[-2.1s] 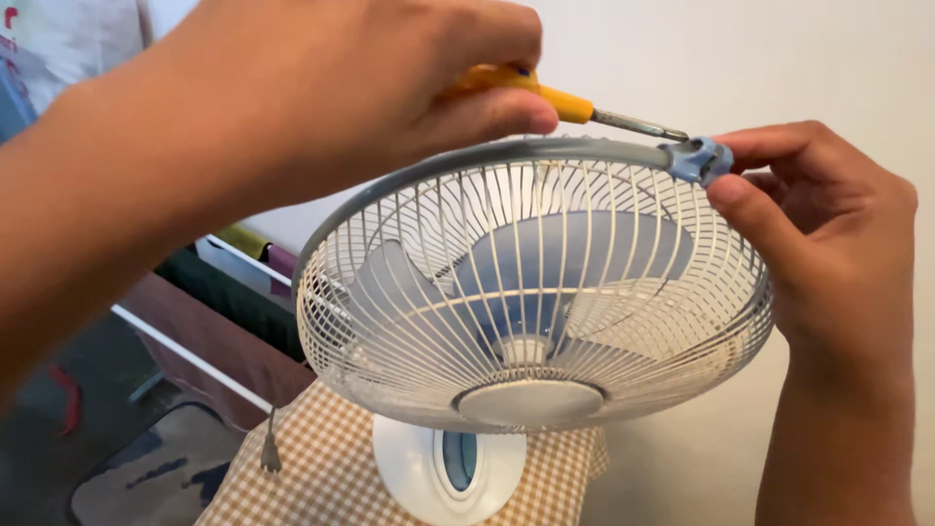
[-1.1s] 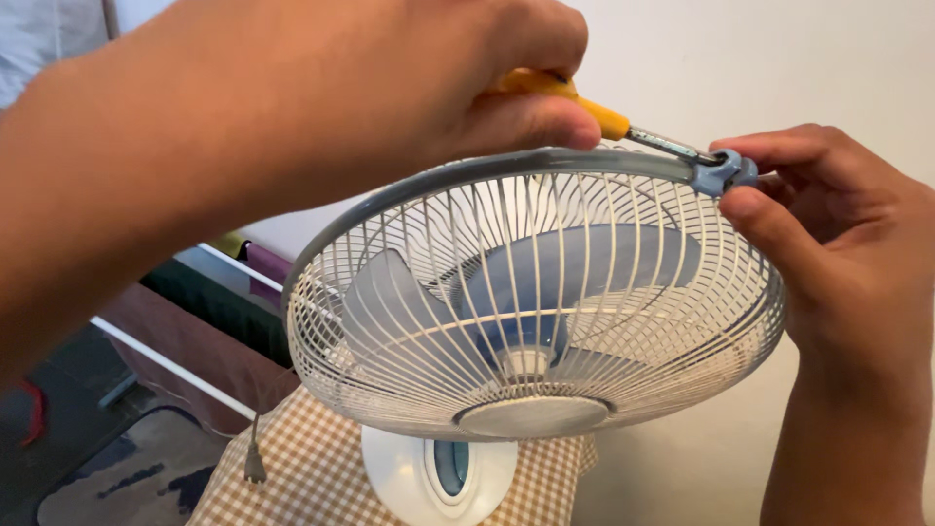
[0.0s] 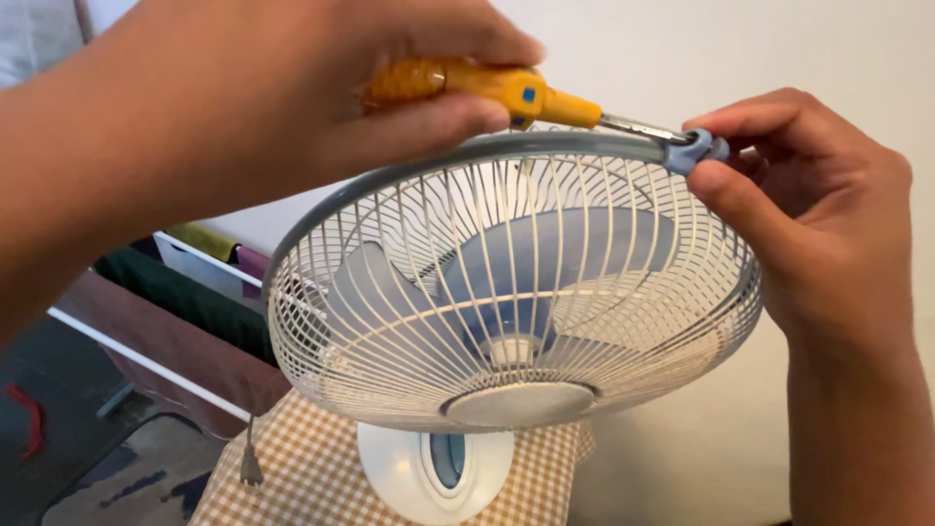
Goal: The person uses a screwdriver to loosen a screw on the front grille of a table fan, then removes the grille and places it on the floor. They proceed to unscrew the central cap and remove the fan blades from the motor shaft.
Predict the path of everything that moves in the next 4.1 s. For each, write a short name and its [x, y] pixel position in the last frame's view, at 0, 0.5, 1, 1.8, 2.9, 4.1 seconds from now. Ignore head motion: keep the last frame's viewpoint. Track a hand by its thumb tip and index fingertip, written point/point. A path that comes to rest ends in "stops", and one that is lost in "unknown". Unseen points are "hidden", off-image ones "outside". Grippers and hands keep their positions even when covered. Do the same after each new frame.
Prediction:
yellow screwdriver: [519, 96] [533, 106] [536, 100] [549, 86] [609, 86] [604, 93]
left hand: [484, 132]/[493, 58] [466, 150]/[462, 54] [487, 138]/[478, 50] [495, 141]/[468, 55] [519, 172]/[498, 82] [542, 142]/[500, 94]
right hand: [693, 171]/[702, 127] [691, 172]/[698, 132] [694, 176]/[699, 131] [695, 171]/[703, 127] [706, 189]/[705, 148] [701, 185]/[699, 151]

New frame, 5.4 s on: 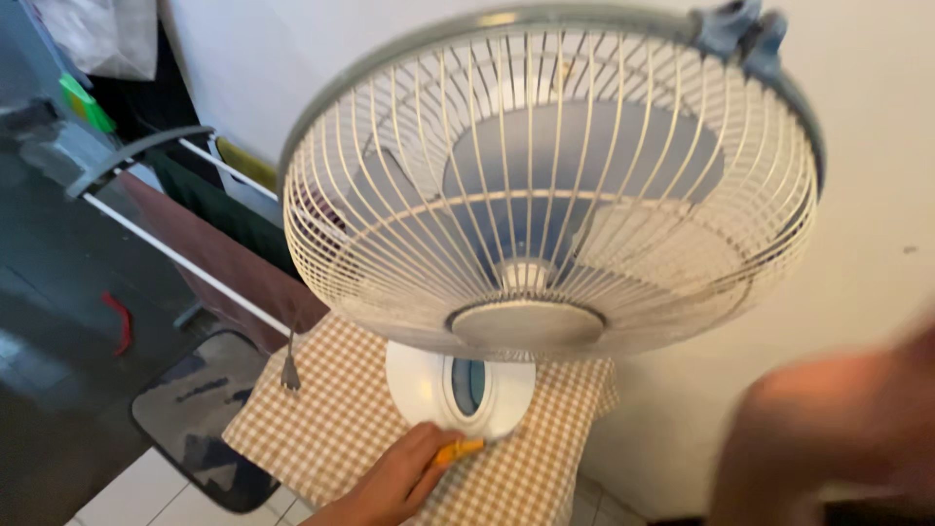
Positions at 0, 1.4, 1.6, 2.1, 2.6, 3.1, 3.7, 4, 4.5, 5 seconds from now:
yellow screwdriver: [459, 450] [532, 454] [542, 466] [542, 466] [542, 466] [542, 466] [542, 466] [542, 466] [542, 466] [505, 482]
gray-blue grille rim ring with clamp: [548, 15] [548, 15] [548, 15] [548, 15] outside outside outside outside outside outside
left hand: [448, 464]/[460, 442] [502, 480]/[502, 460] [473, 451]/[468, 424] outside outside outside outside/[522, 19] outside [592, 96]/outside [510, 512]/[494, 470]
right hand: [733, 393]/[776, 358] [513, 453]/[523, 446] [548, 439]/[556, 427] outside outside/[739, 43] outside/[703, 10] outside outside [860, 116]/[838, 93] [522, 469]/[509, 440]

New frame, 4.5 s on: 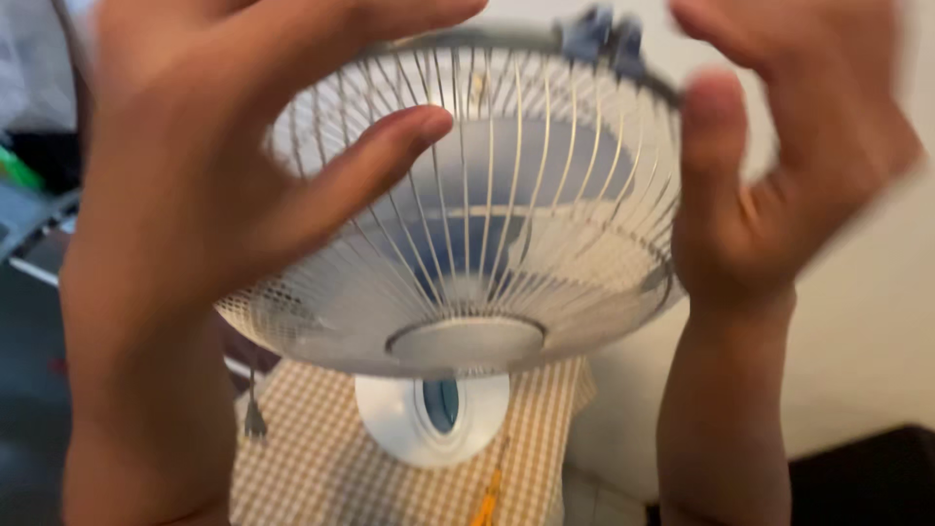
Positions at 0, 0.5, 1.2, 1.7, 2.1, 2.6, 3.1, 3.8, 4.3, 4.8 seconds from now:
yellow screwdriver: [491, 494] [484, 486] [356, 376] outside outside outside outside outside outside outside
left hand: [440, 141]/[453, 24] [492, 515]/[472, 476] [275, 433]/[290, 360] outside outside outside outside outside outside outside
right hand: [693, 127]/[677, 102] [499, 469]/[483, 443] [713, 101]/outside [576, 16]/outside [578, 30]/outside [570, 16]/outside [553, 13]/outside [560, 13]/outside [556, 11]/outside [563, 14]/outside

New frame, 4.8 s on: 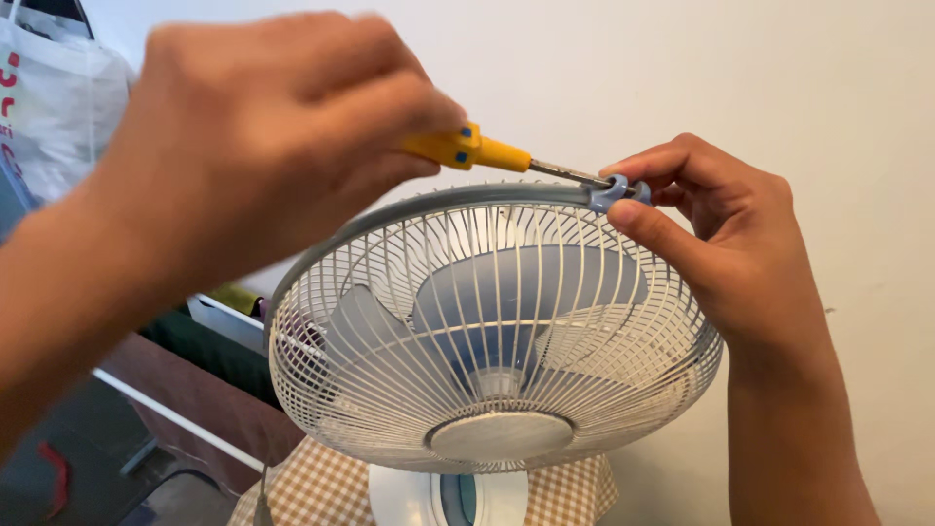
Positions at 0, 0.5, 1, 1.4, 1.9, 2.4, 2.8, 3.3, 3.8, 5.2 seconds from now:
yellow screwdriver: [465, 146] [464, 170] [462, 164] [471, 159] [446, 164] [450, 174] [469, 167] [452, 161] [427, 71] outside
left hand: [430, 178]/[419, 131] [453, 213]/[435, 140] [453, 221]/[440, 123] [448, 179]/[450, 130] [433, 196]/[412, 148] [445, 231]/[430, 135] [437, 158]/[406, 181] [444, 207]/[429, 129] [394, 92]/[401, 102] outside
right hand: [611, 213]/[611, 185] [611, 213]/[616, 181] [611, 214]/[611, 183] [608, 215]/[608, 184] [604, 217]/[608, 186] [605, 216]/[609, 184] [608, 213]/[612, 182] [608, 212]/[612, 181] [706, 172]/[664, 152] outside

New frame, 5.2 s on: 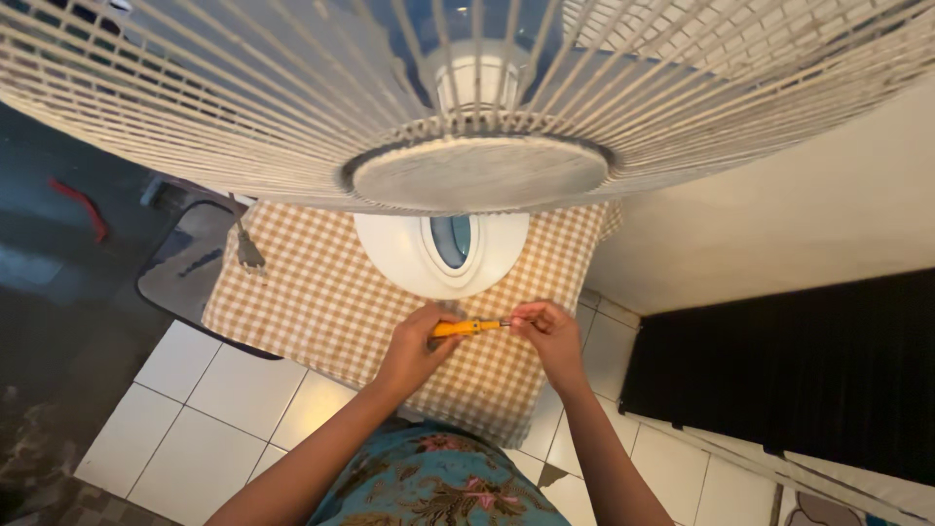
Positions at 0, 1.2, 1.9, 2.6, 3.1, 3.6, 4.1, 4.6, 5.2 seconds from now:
white wire front fan grille: [479, 110] [449, 6] outside outside outside [555, 45] [600, 32] [611, 13] [405, 4]

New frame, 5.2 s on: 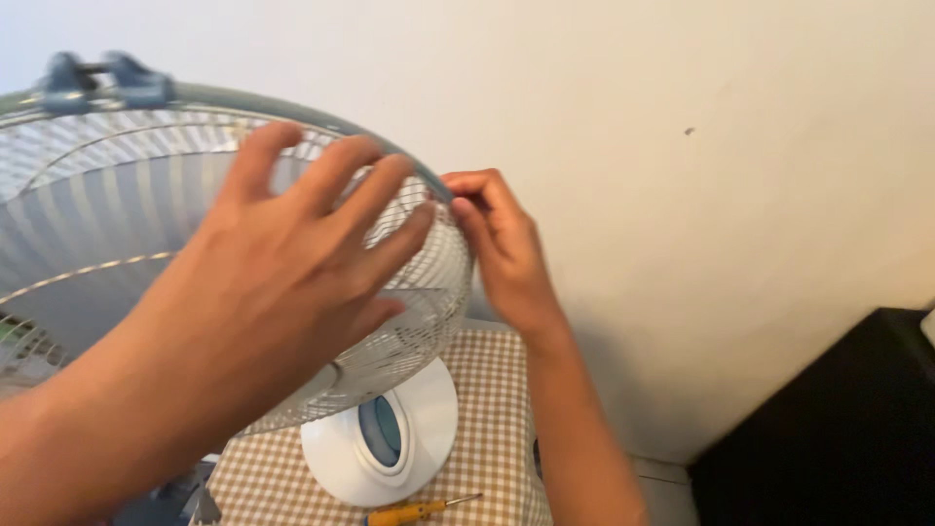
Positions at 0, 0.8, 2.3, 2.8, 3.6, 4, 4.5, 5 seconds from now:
white wire front fan grille: [234, 278] [272, 296] [370, 383] outside outside outside outside outside
gray-blue grille rim ring with clamp: [241, 101] [262, 136] [355, 386] [355, 386] outside outside outside outside
left hand: [401, 298]/[408, 209] [424, 335]/[418, 292] outside outside outside outside outside outside/[198, 502]
right hand: [458, 203]/[445, 195] [480, 211]/[418, 180] [568, 325]/[546, 363] [543, 378]/[522, 406] [416, 472]/[376, 463] [436, 457]/[399, 432] outside/[323, 521] outside

